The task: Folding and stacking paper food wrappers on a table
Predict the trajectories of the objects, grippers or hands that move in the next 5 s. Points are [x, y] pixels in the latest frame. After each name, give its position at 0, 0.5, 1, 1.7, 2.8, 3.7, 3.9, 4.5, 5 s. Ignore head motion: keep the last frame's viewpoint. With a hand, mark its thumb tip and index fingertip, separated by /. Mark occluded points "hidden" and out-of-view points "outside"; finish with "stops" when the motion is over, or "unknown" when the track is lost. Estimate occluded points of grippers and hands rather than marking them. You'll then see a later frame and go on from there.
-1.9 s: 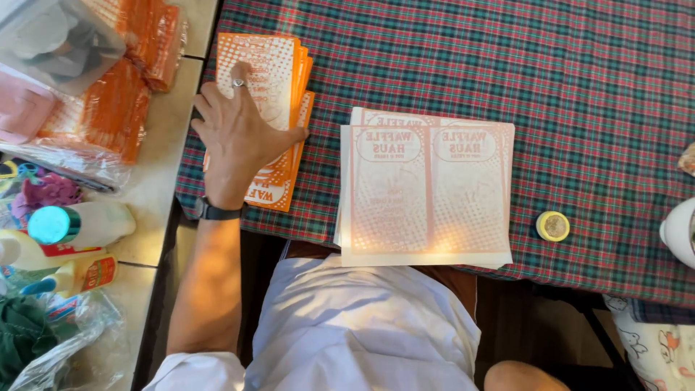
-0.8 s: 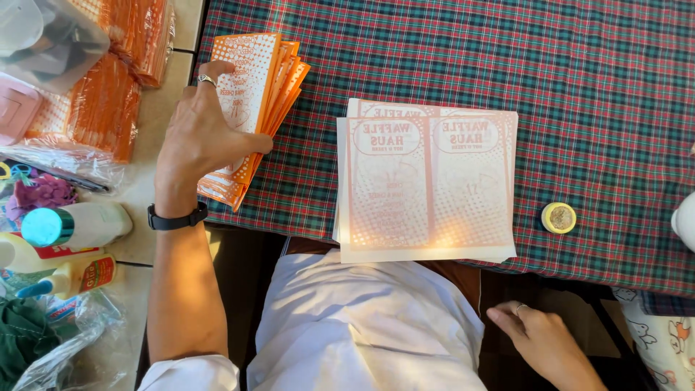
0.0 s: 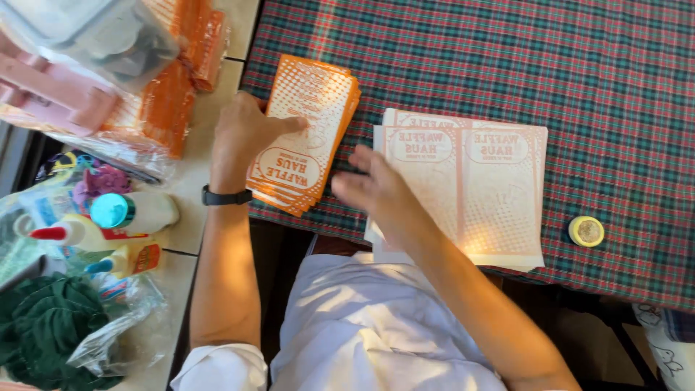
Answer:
stack of folded orange Waffle Haus wrappers: [302, 134] [302, 126] [309, 133] [328, 136] [318, 156] [319, 199] stops
left hand: [301, 129]/[268, 119] [306, 127]/[263, 98] [309, 179]/[249, 105] [308, 172]/[269, 125] [301, 219]/[249, 113] [269, 158]/[319, 167] stops
right hand: [338, 193]/[360, 156] [320, 162]/[347, 137] [313, 183]/[357, 96] [326, 176]/[341, 125] [334, 209]/[362, 119] [343, 196]/[337, 163] [350, 192]/[347, 156] [356, 205]/[363, 177] [350, 210]/[354, 191]

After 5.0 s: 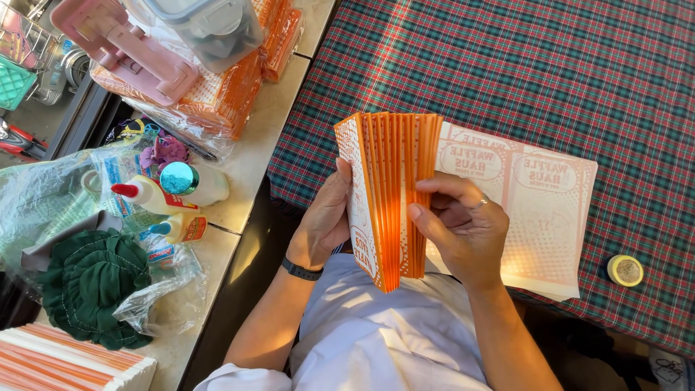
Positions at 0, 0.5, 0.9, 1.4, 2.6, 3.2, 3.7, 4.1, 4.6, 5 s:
stack of folded orange Waffle Haus wrappers: [386, 193] [384, 196] [383, 196] [356, 140] stops
stack of flat white printed wrapper sheets: [505, 213] [505, 213] [505, 213] [505, 213] [507, 201] [504, 204] [506, 198] [508, 202] [512, 201] [506, 203]
left hand: [346, 148]/[384, 162] [347, 151]/[381, 167] [348, 153]/[379, 165] [352, 119]/[342, 113] [453, 259]/[441, 179] [442, 257]/[450, 188] [443, 256]/[449, 194] [449, 257]/[450, 201] [449, 259]/[448, 189] [446, 254]/[444, 188]
right hand: [414, 208]/[420, 190] [413, 212]/[418, 197] [406, 216]/[413, 195] [416, 192]/[441, 155] [477, 172]/[499, 156] [478, 172]/[500, 131] [548, 288]/[579, 236] [548, 285]/[564, 276] [527, 223]/[563, 176] [480, 176]/[508, 135]

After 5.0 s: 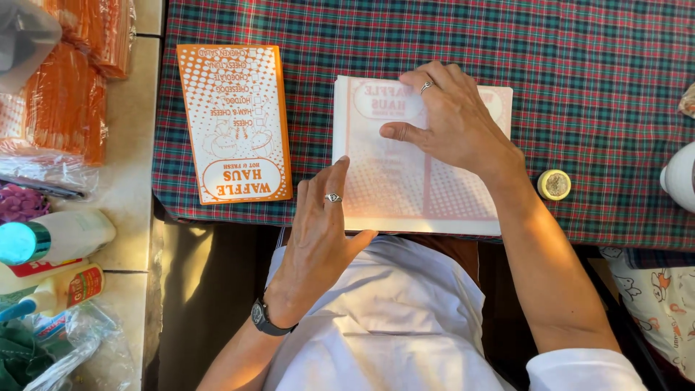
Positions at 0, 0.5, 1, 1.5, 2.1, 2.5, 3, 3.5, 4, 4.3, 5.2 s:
left hand: [373, 228]/[344, 162] [372, 231]/[352, 187] [374, 229]/[348, 207] [370, 227]/[349, 199] [367, 229]/[352, 211] [369, 227]/[353, 210] [370, 228]/[353, 210] [366, 227]/[346, 214] [369, 227]/[351, 213] [368, 228]/[349, 210] [385, 200]/[330, 133]
right hand: [386, 133]/[407, 76] [482, 239]/[500, 202] [489, 231]/[501, 224] [481, 231]/[503, 215] [480, 232]/[502, 216] [482, 232]/[506, 220] [490, 230]/[507, 225] [479, 232]/[501, 220] [428, 228]/[432, 213] [415, 231]/[427, 209] [490, 106]/[506, 76]

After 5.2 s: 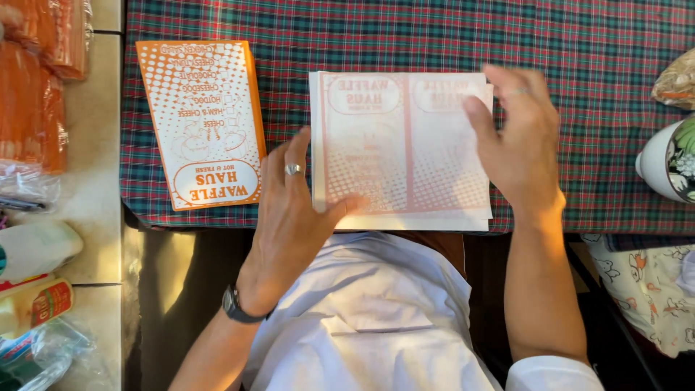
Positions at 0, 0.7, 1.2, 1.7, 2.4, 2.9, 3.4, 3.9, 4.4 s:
left hand: [364, 200]/[303, 133] [419, 135]/[394, 65] [450, 134]/[441, 71] [446, 137]/[448, 62] [371, 213]/[330, 161] [357, 231]/[336, 187] [355, 231]/[336, 199] stops
right hand: [465, 101]/[480, 69] [449, 208]/[478, 151] [421, 230]/[432, 206] [420, 232]/[440, 188] [454, 228]/[487, 189] [449, 236]/[481, 193] [450, 233]/[481, 197] [452, 233]/[481, 196] [454, 232]/[481, 203]

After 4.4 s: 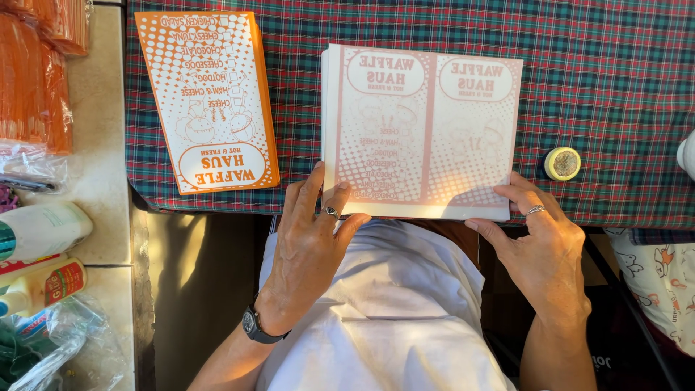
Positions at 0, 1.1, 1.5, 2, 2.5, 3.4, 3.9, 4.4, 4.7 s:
right hand: [470, 220]/[502, 191] [405, 91]/[424, 32] [496, 228]/[520, 186] [488, 221]/[512, 200] [487, 218]/[513, 196] [413, 213]/[423, 200] [415, 213]/[421, 197] [411, 212]/[421, 198] [407, 213]/[421, 199]

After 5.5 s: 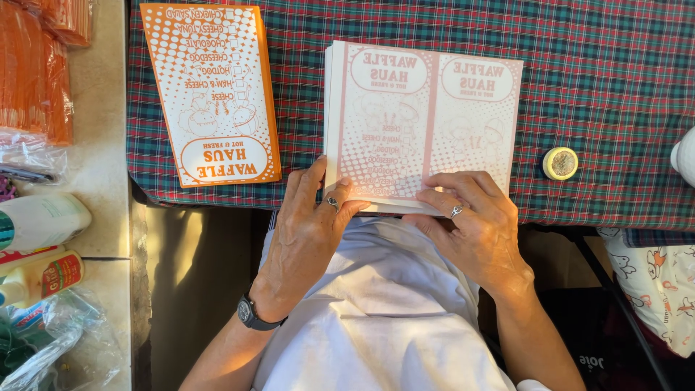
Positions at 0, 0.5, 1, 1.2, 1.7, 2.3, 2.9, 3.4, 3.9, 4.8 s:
left hand: [362, 203]/[346, 177] [355, 206]/[341, 184] [350, 206]/[336, 194] [352, 211]/[338, 196] [344, 208]/[337, 197] [346, 205]/[336, 196] [345, 186]/[332, 192] [344, 187]/[330, 193] [365, 204]/[364, 208] [401, 250]/[422, 197]
right hand: [407, 205]/[421, 195] [418, 196]/[420, 196] [419, 196]/[420, 201] [419, 197]/[420, 202] [418, 201]/[417, 199] [418, 199]/[416, 196] [416, 189]/[424, 188] [416, 198]/[425, 191] [420, 200]/[425, 192] [446, 195]/[453, 193]

